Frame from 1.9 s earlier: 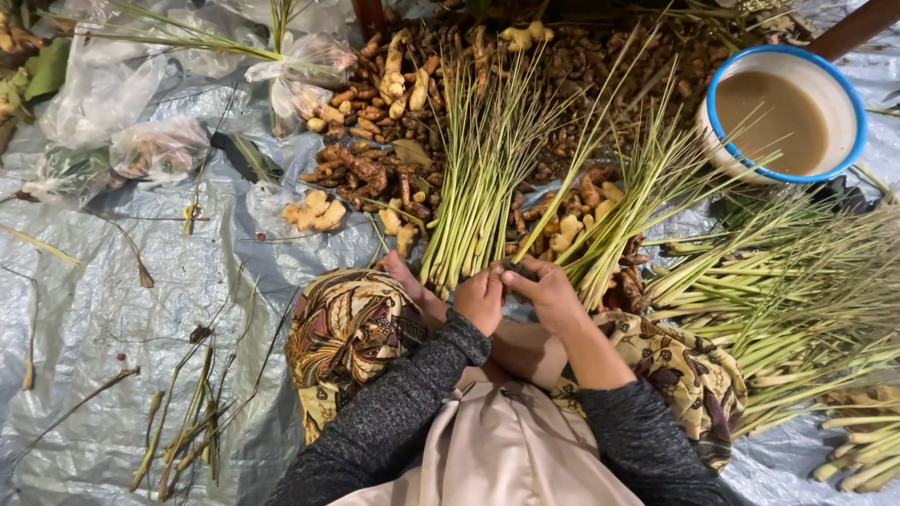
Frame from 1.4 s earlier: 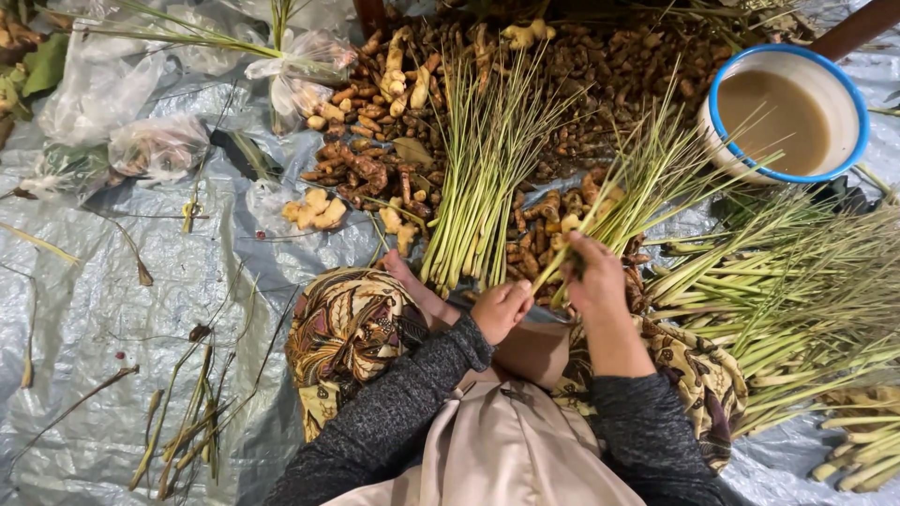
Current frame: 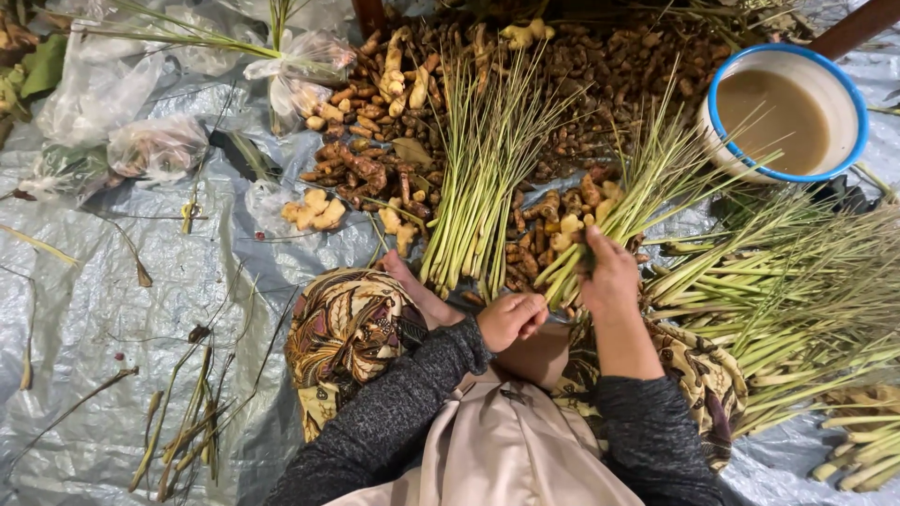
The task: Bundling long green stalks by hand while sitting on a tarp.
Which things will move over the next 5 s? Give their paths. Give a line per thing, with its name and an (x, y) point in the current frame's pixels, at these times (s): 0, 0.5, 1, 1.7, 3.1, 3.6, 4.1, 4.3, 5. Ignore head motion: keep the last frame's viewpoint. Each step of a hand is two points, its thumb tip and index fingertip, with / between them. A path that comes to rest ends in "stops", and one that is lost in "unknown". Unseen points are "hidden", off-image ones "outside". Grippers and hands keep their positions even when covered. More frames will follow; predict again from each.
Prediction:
dark green scouring pad: (588, 260) (592, 253) (527, 283) (599, 257) (592, 260) (534, 286) (589, 262) (588, 259) (540, 283)
green lemongrass stalk: (622, 211) (620, 214) (580, 173) (620, 216) (620, 216) (569, 165) (617, 214) (617, 214) (598, 195)
left hand: (539, 293)/(539, 321) (537, 295)/(525, 312) (512, 275)/(519, 302) (530, 292)/(527, 299) (536, 305)/(531, 304) (518, 276)/(523, 307) (542, 297)/(543, 327) (537, 304)/(526, 314) (518, 269)/(520, 310)
right hand: (591, 229)/(589, 239) (604, 222)/(596, 229) (512, 267)/(516, 277) (605, 224)/(605, 236) (593, 227)/(599, 240) (516, 268)/(521, 274) (588, 230)/(590, 242) (589, 226)/(588, 236) (532, 252)/(542, 258)

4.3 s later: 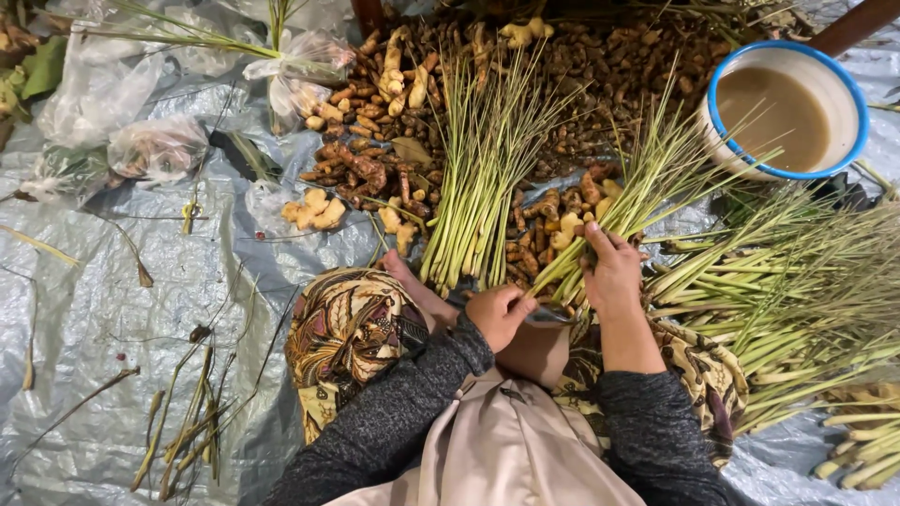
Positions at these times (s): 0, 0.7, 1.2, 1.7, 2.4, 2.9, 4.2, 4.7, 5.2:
dark green scouring pad: (588, 254) (540, 278) (589, 255) (564, 267) (601, 255) (627, 241) (604, 249) (542, 258) (591, 256)
green lemongrass stalk: (617, 209) (598, 190) (616, 211) (606, 199) (613, 220) (629, 213) hidden hidden hidden
green lemongrass stalk: hidden hidden hidden hidden hidden hidden hidden (582, 146) (615, 214)
left hand: (537, 299)/(526, 310) (517, 265)/(520, 306) (534, 291)/(530, 316) (525, 280)/(524, 312) (548, 293)/(540, 338) (523, 313)/(513, 320) (489, 244)/(474, 254) (534, 266)/(524, 261) (537, 309)/(540, 329)
right hand: (589, 222)/(588, 232) (531, 247)/(541, 254) (591, 223)/(596, 233) (557, 243)/(561, 254) (599, 225)/(600, 238) (603, 244)/(640, 233) (618, 219)/(618, 226) (531, 252)/(531, 258) (592, 227)/(596, 235)

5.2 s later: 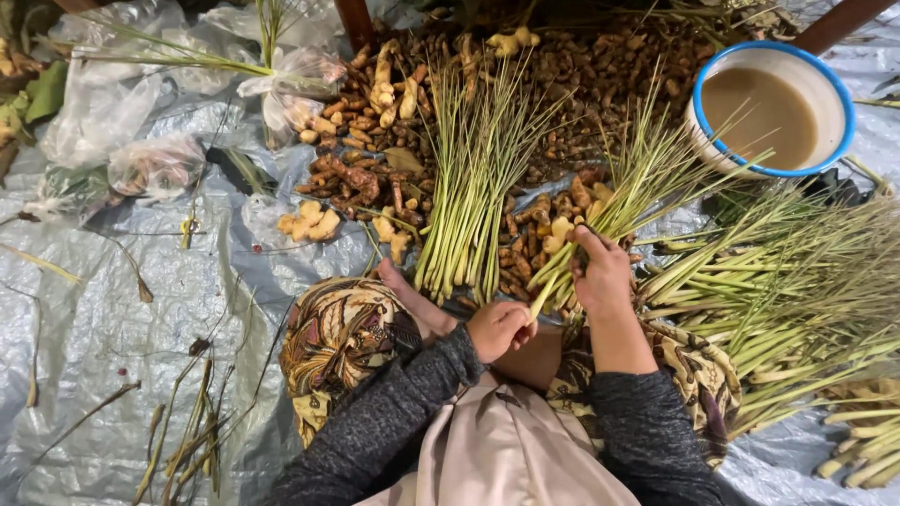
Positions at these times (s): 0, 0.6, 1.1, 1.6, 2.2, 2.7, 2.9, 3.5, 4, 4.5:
dark green scouring pad: (579, 257) hidden hidden (511, 261) (587, 257) (549, 256) (521, 282) (566, 252) (536, 253) (554, 251)
green lemongrass stalk: (600, 215) (584, 179) (558, 174) (536, 162) (611, 220) (586, 197) (545, 165) (593, 210) (568, 177) (584, 190)
left hand: (528, 312)/(532, 331) (528, 286)/(528, 312) (522, 278)/(527, 303) (504, 271)/(510, 301) (539, 300)/(537, 328) (519, 285)/(513, 296) (505, 270)/(501, 293) (531, 285)/(529, 312) (516, 279)/(513, 299) (514, 270)/(518, 307)
right hand: (578, 229)/(583, 237) (564, 227)/(542, 247) (569, 242)/(550, 250) (517, 255)/(518, 251) (592, 225)/(589, 234) (550, 234)/(545, 235) (509, 266)/(513, 268) (564, 239)/(564, 236) (529, 253)/(522, 223) (540, 248)/(533, 234)

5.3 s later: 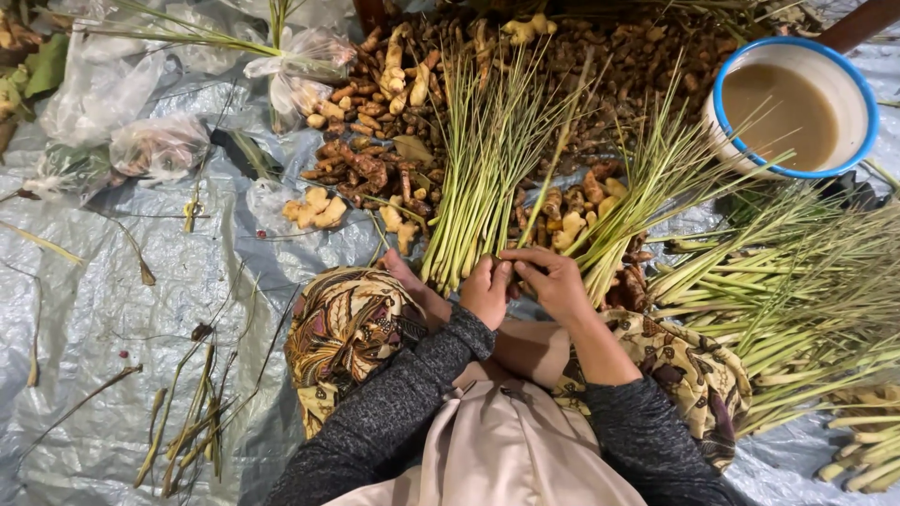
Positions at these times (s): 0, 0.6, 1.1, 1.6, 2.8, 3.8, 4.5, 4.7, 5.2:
dark green scouring pad: (525, 274) (607, 248) (575, 255) (587, 233) (529, 278) (544, 259) (585, 249) (553, 261) (579, 260)
green lemongrass stalk: (558, 150) (617, 224) (595, 206) (570, 169) (549, 159) (576, 170) (619, 213) (594, 188) (608, 205)
left hand: (506, 265)/(506, 278) (547, 297)/(548, 307) (528, 277)/(536, 303) (503, 251)/(520, 274) (505, 263)/(512, 295) (524, 275)/(516, 294) (544, 295)/(530, 309) (521, 271)/(522, 300) (541, 282)/(532, 314)
right hand: (511, 264)/(504, 250) (609, 226)/(615, 210) (570, 241)/(571, 216) (591, 234)/(593, 208) (528, 261)/(515, 251) (538, 248)/(534, 229) (576, 231)/(584, 219) (535, 243)/(533, 232) (572, 237)/(581, 225)

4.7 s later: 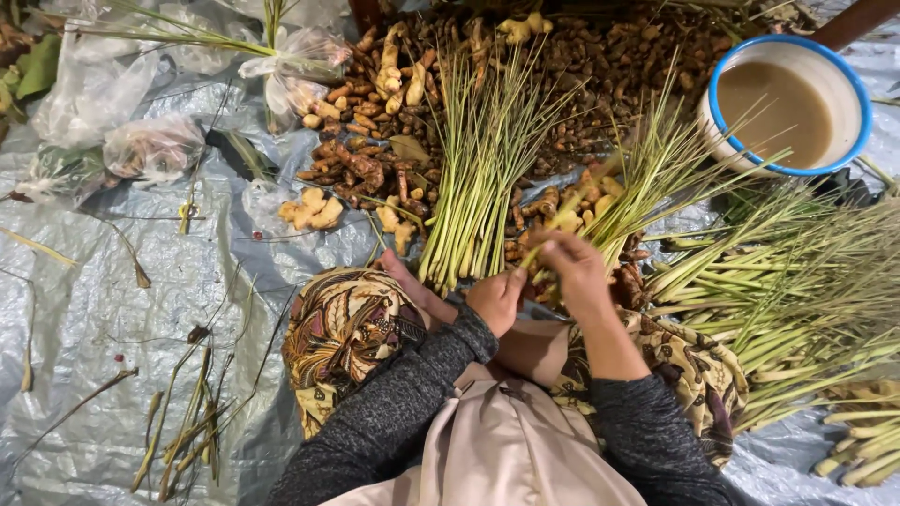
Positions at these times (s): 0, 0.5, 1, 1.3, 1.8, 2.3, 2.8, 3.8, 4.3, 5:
dark green scouring pad: (551, 259) (577, 258) (550, 260) (575, 247) (627, 235) (654, 226) (619, 238) (584, 254) (521, 261) (588, 236)
green lemongrass stalk: (592, 186) (606, 203) (585, 181) (595, 190) (629, 213) hidden hidden hidden hidden hidden
green lemongrass stalk: hidden hidden hidden hidden hidden hidden (533, 178) (620, 200) (553, 145) (615, 200)
left hand: (519, 269)/(520, 298) (539, 280)/(530, 312) (520, 270)/(520, 290) (529, 281)/(531, 312) (522, 301)/(515, 287) (499, 270)/(491, 262) (514, 255)/(510, 263) (541, 299)/(535, 317) (499, 255)/(512, 269) (548, 287)/(540, 313)
right hand: (533, 242)/(531, 230) (570, 235)/(578, 223) (534, 252)/(533, 240) (553, 240)/(555, 226) (612, 237)/(616, 225) (640, 220)/(660, 203) (633, 225)/(642, 206) (587, 222)/(580, 218) (524, 279)/(520, 229) (582, 224)/(579, 221)

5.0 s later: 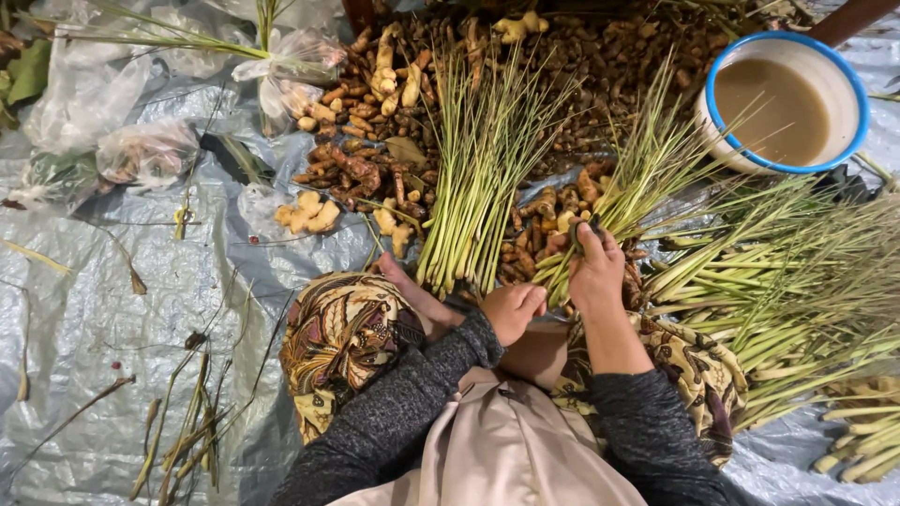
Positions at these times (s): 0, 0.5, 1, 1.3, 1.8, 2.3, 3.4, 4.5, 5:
dark green scouring pad: (586, 238) (518, 263) (590, 236) (583, 234) (549, 260) (594, 236) (594, 237) (591, 237) (530, 266)
green lemongrass stalk: (613, 201) (531, 160) (611, 206) (604, 202) (576, 177) (611, 203) (610, 211) (611, 213) (542, 165)
left hand: (547, 288)/(539, 315) (504, 263)/(504, 278) (546, 294)/(542, 316) (535, 282)/(533, 306) (527, 274)/(530, 296) (534, 289)/(530, 300) (529, 281)/(532, 306) (545, 292)/(542, 304) (524, 282)/(512, 286)
right hand: (581, 226)/(577, 222) (505, 261)/(497, 235) (578, 231)/(587, 210) (580, 224)/(575, 206) (529, 256)/(533, 240) (586, 224)/(589, 206) (586, 224)/(590, 210) (576, 226)/(583, 216) (514, 264)/(512, 244)

